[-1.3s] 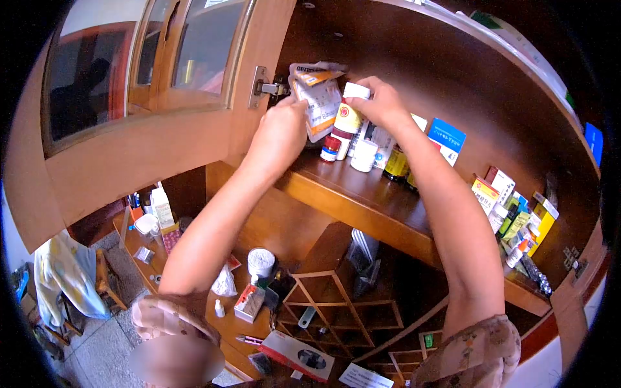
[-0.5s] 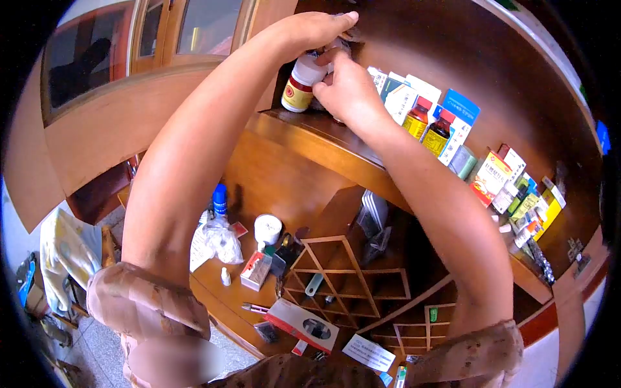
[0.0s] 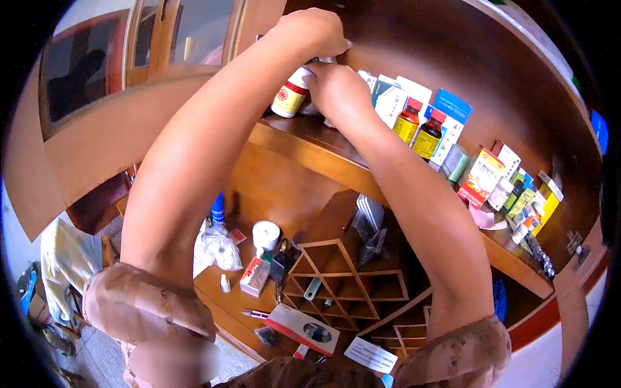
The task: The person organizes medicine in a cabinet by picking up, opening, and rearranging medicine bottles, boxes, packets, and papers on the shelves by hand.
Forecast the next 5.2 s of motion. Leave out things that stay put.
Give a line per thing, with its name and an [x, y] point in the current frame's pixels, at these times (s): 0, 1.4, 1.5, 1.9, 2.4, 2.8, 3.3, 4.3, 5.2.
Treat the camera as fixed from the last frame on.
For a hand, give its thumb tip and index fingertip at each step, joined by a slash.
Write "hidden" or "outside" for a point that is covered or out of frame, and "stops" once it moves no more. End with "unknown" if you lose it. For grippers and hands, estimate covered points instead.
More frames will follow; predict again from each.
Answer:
left hand: [341, 44]/[327, 40] [303, 70]/[310, 68] [302, 68]/[312, 65] [274, 161]/[288, 137] [207, 304]/[203, 303] [199, 288]/[196, 287] [205, 285]/[203, 287] [170, 305]/[161, 298] [172, 197]/[164, 185]
right hand: [308, 79]/[310, 71] [317, 89]/[315, 95] [325, 84]/[325, 92] [349, 56]/[343, 53] [386, 68]/[382, 72] [448, 280]/[449, 267] [425, 337]/[430, 323] [333, 354]/[327, 346] [331, 355]/[336, 345]

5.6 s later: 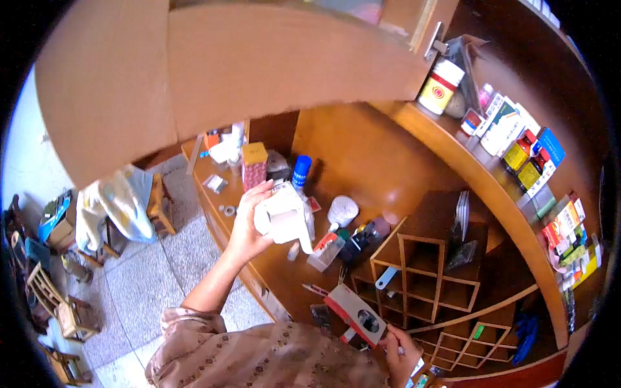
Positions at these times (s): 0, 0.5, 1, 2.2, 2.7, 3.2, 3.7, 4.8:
white and pink medicine box: [285, 215] [267, 260] [273, 266] [339, 284] [346, 290] [351, 309] outside outside
left hand: [286, 226]/[269, 191] [238, 256]/[284, 252] [238, 264]/[285, 262] [327, 311]/[323, 278] [333, 317]/[320, 290] [338, 328]/[344, 309] [359, 329]/[366, 311] [345, 329]/[352, 322]
right hand: [390, 337]/[392, 328] [378, 340]/[376, 331] [377, 341]/[374, 332] [363, 337]/[371, 315] [338, 312]/[354, 280] [351, 334]/[372, 304] outside outside

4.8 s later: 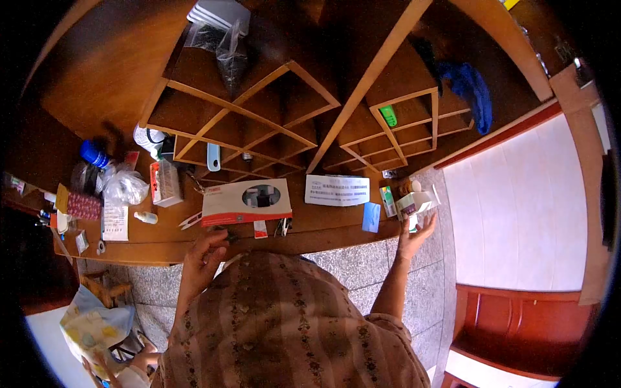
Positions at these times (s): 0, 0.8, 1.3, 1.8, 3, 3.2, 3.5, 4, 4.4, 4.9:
red and white paper envelope with oval picture: [246, 202] [246, 202] [238, 205] [262, 175] [379, 183] [373, 271] [302, 213] [283, 232] [266, 278] [278, 276]
left hand: [224, 250]/[224, 236] [222, 253]/[222, 240] [203, 253]/[201, 249] [204, 259]/[203, 259] [233, 237]/[232, 219] [235, 235]/[231, 218] [243, 250]/[243, 240] [207, 259]/[224, 206] [188, 288]/[192, 258] [171, 309]/[169, 290]
right hand: [407, 217]/[436, 214] [343, 225]/[344, 221] [271, 221]/[262, 205] [305, 198]/[304, 187] [381, 232]/[379, 213] [383, 242]/[383, 229] [354, 238]/[349, 230] [352, 243]/[339, 242] [429, 306]/[448, 206] [388, 248]/[393, 235]

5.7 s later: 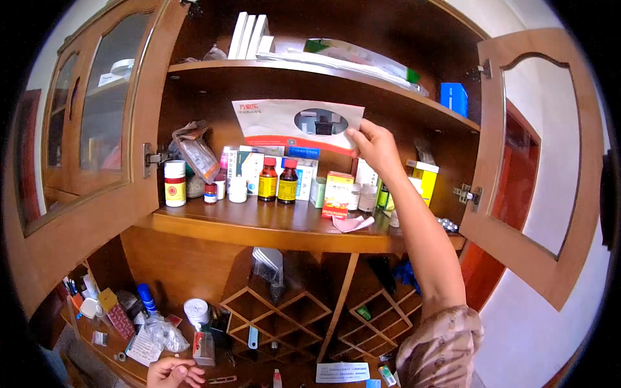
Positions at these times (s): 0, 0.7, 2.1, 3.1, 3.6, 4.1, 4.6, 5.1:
red and white paper envelope with oval picture: [299, 126] [301, 126] [232, 176] stops
left hand: [182, 366]/[191, 364] [168, 367]/[173, 365] [173, 387]/outside [170, 332]/[164, 321] [151, 346]/[135, 333] outside outside outside
right hand: [350, 133]/[348, 131] [335, 132]/[335, 137] [264, 192]/[272, 173] [374, 373]/[374, 371] [328, 369]/[328, 362] [310, 383]/[305, 378] outside [304, 386]/[298, 387]

